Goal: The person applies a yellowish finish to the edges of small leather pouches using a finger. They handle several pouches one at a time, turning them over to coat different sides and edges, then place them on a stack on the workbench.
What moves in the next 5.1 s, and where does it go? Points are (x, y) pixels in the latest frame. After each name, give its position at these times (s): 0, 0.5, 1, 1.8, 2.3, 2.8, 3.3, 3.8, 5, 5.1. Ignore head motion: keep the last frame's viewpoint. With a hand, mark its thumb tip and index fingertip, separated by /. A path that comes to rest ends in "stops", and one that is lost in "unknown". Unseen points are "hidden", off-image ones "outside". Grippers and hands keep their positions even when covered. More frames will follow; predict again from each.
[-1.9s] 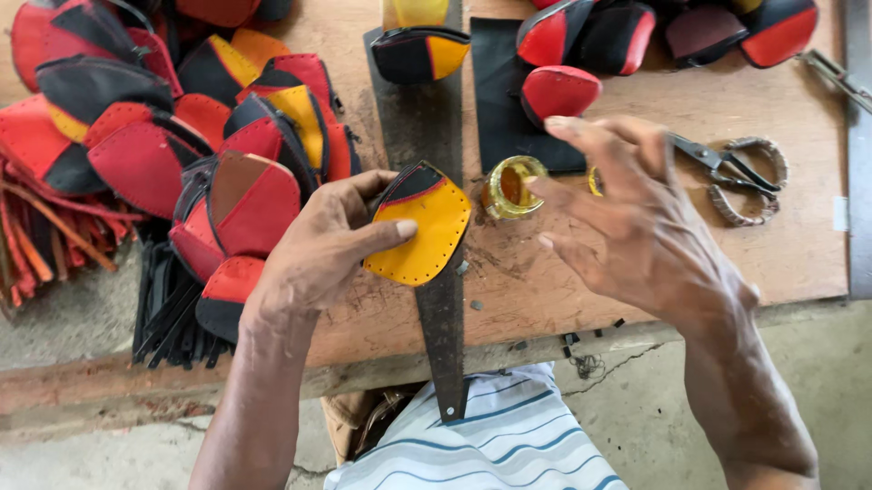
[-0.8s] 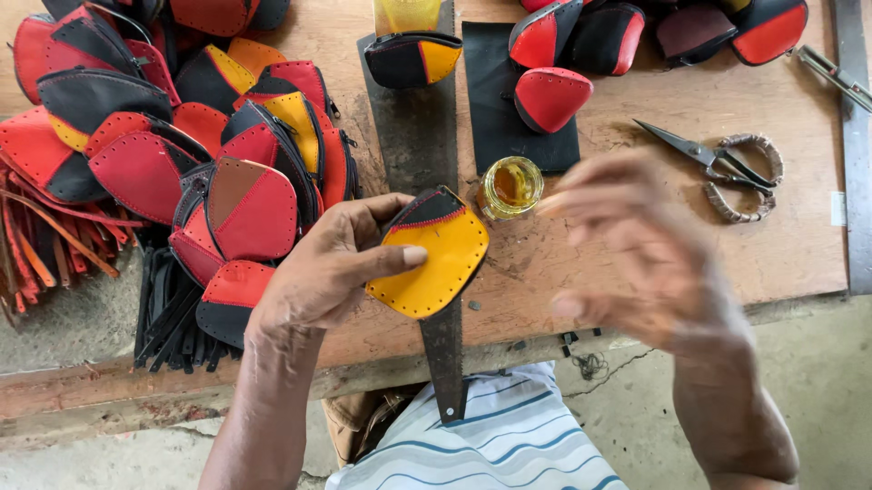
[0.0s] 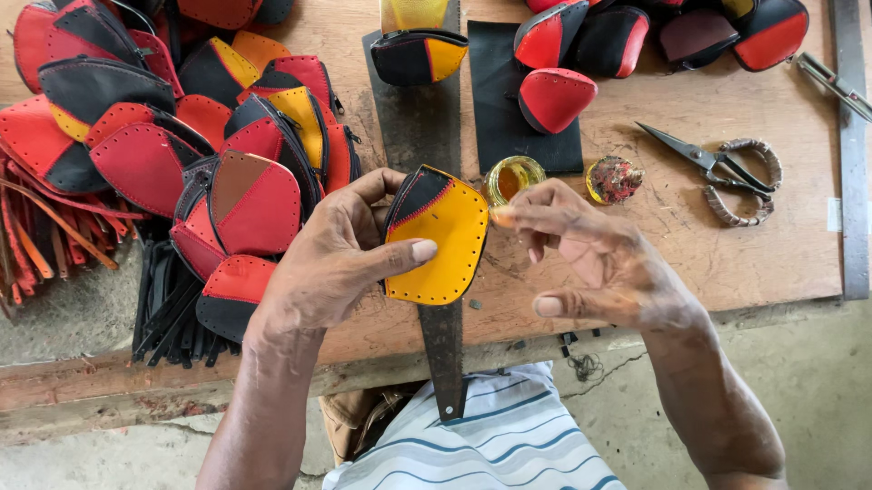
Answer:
yellow and black leather pouch: (436, 235) (433, 233) (423, 223) (408, 208) (397, 198) (396, 196) (403, 181) (433, 150) (437, 255) (436, 255)
left hand: (433, 248)/(430, 195) (433, 247)/(427, 190) (423, 235)/(409, 176) (412, 219)/(393, 166) (403, 206)/(388, 161) (403, 203)/(387, 159) (396, 190)/(349, 140) (393, 167)/(403, 149) (441, 232)/(455, 211) (442, 234)/(454, 212)
right hand: (546, 319)/(509, 230) (538, 327)/(502, 231) (523, 351)/(485, 295) (499, 331)/(472, 261) (485, 315)/(466, 237) (479, 304)/(449, 241) (552, 267)/(573, 215) (476, 301)/(509, 207) (519, 300)/(507, 216) (517, 298)/(504, 215)

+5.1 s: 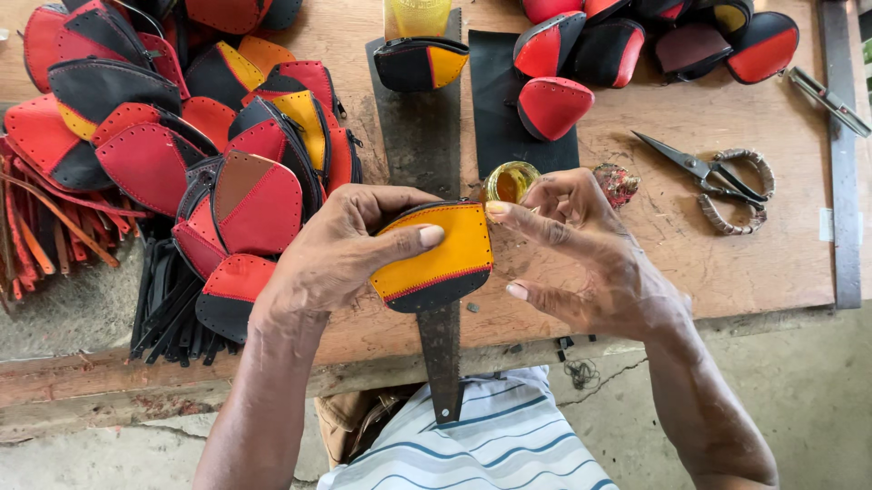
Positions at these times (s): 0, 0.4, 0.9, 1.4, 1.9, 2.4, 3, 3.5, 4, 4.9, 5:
yellow and black leather pouch: (433, 256) (432, 259) (436, 265) (446, 282) (443, 282) (446, 281) (446, 276) (427, 265) (426, 267) (423, 256) (419, 254)
left hand: (439, 235)/(451, 213) (443, 240)/(452, 220) (448, 246)/(458, 227) (457, 265)/(470, 248) (457, 266)/(469, 249) (458, 268)/(471, 254) (455, 261)/(465, 248) (437, 243)/(450, 226) (438, 246)/(450, 227) (428, 233)/(443, 212) (423, 227)/(438, 208)
right hand: (512, 300)/(500, 217) (514, 286)/(503, 221) (541, 267)/(548, 218) (540, 239)/(601, 183) (569, 220)/(638, 151) (510, 249)/(548, 161) (533, 212)/(544, 140) (508, 276)/(495, 221) (524, 255)/(490, 234) (505, 300)/(485, 242) (508, 312)/(491, 275)

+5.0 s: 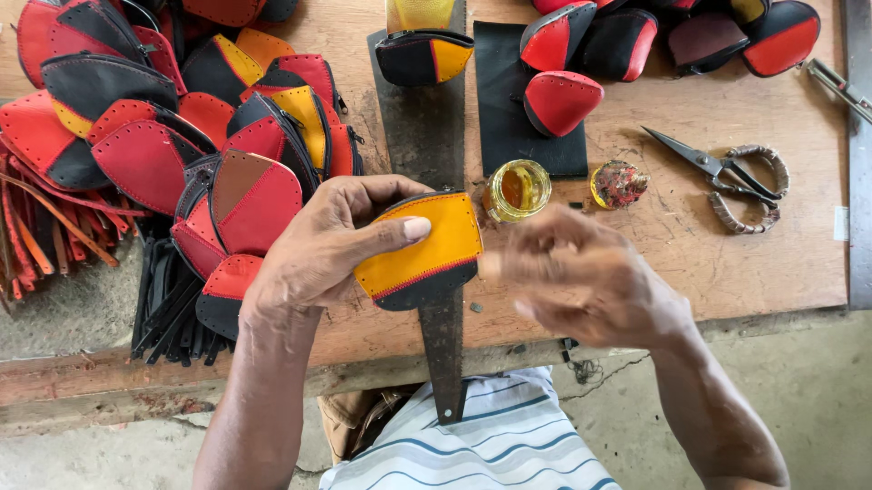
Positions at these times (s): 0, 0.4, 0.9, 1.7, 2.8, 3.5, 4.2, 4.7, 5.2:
yellow and black leather pouch: (420, 250) (438, 252) (442, 234) (433, 206) (411, 178) (414, 174) (413, 173) (416, 170) (444, 145)
left hand: (424, 224)/(440, 204) (431, 234)/(445, 207) (422, 222)/(428, 181) (410, 197)/(416, 154) (397, 173)/(385, 135) (404, 173)/(385, 135) (400, 173)/(379, 139) (401, 170)/(379, 138) (422, 145)/(410, 126)
right hand: (511, 310)/(493, 273) (504, 308)/(493, 207) (501, 288)/(493, 201) (499, 295)/(476, 242) (506, 245)/(472, 211) (517, 233)/(470, 215) (512, 236)/(479, 196) (503, 246)/(468, 209) (519, 245)/(493, 212)

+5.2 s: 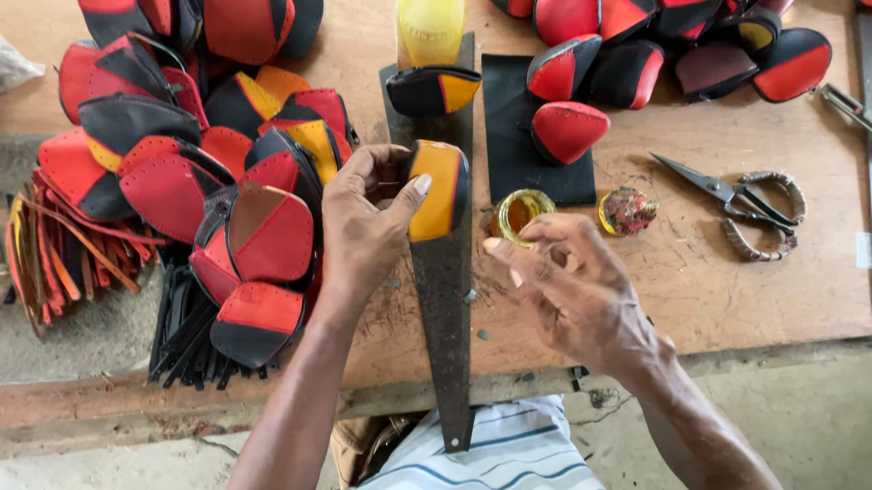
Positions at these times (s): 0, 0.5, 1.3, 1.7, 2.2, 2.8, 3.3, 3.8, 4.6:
yellow and black leather pouch: (436, 191) (453, 103) (459, 93) (439, 96) stops
red and brown leather pouch: (271, 234) (271, 234) (271, 234) (271, 234) (271, 234) (271, 234) (271, 234) (399, 215) (440, 218)
left hand: (425, 179)/(414, 161) (461, 109)/(463, 90) (469, 100)/(475, 70) (444, 76)/(446, 59) (406, 103)/(429, 85) (417, 102)/(435, 83) (454, 200)/(473, 168) (430, 240)/(376, 182) (457, 247)/(428, 171)
right hand: (521, 274)/(493, 244) (558, 208)/(539, 164) (555, 200)/(544, 162) (554, 205)/(544, 168) (553, 208)/(542, 171) (554, 217)/(538, 179) (530, 243)/(517, 208) (487, 273)/(465, 239) (547, 278)/(536, 216)

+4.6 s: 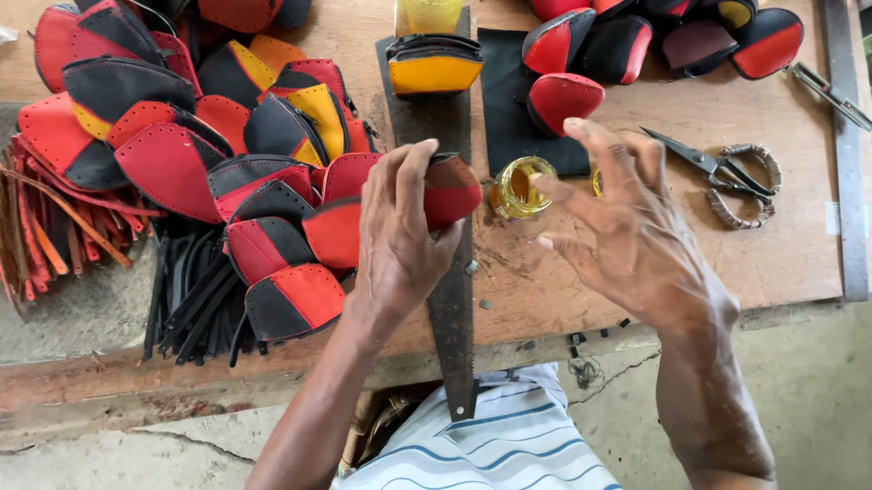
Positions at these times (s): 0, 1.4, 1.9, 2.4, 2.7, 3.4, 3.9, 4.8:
red and brown leather pouch: (439, 192) (491, 240) (484, 256) (471, 250) (457, 239) (446, 242) (450, 269) (458, 205)
left hand: (456, 220)/(430, 137) (467, 244)/(482, 218) (466, 259)/(483, 245) (448, 248)/(472, 219) (438, 231)/(461, 217) (432, 228)/(456, 214) (438, 265)/(462, 239) (430, 210)/(430, 173)
right hand: (547, 250)/(537, 187) (570, 241)/(562, 186) (515, 320)/(511, 215) (512, 322)/(499, 238) (501, 288)/(488, 230) (498, 267)/(454, 254) (492, 241)/(481, 198) (553, 248)/(546, 189)

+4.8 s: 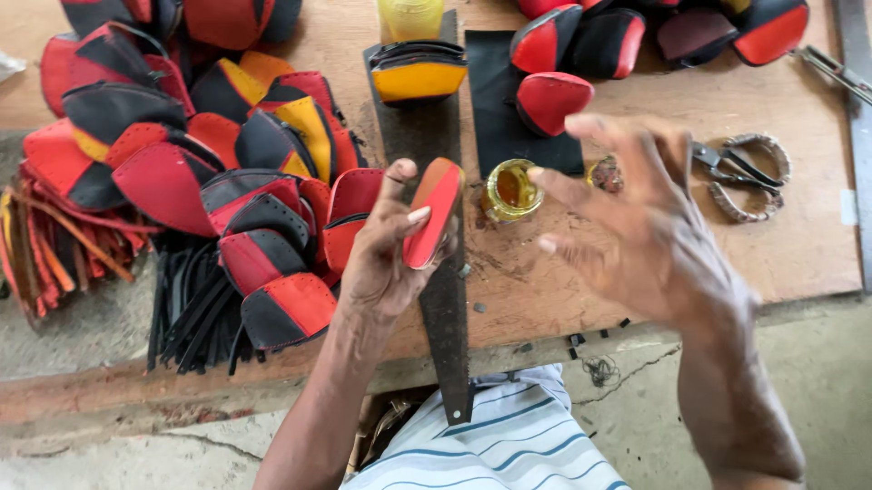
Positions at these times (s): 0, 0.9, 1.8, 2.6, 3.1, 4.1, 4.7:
red and brown leather pouch: (433, 214) (454, 234) (450, 227) (440, 214) (445, 218) (438, 206) (451, 224)
left hand: (419, 217)/(419, 181) (440, 239)/(442, 215) (440, 222)/(436, 213) (429, 206)/(429, 201) (432, 213)/(431, 203) (421, 197)/(423, 191) (428, 234)/(439, 203)
right hand: (544, 250)/(534, 192) (561, 249)/(559, 208) (500, 316)/(480, 226) (498, 254)/(466, 235) (498, 256)/(447, 238) (498, 273)/(461, 241) (539, 238)/(524, 195)

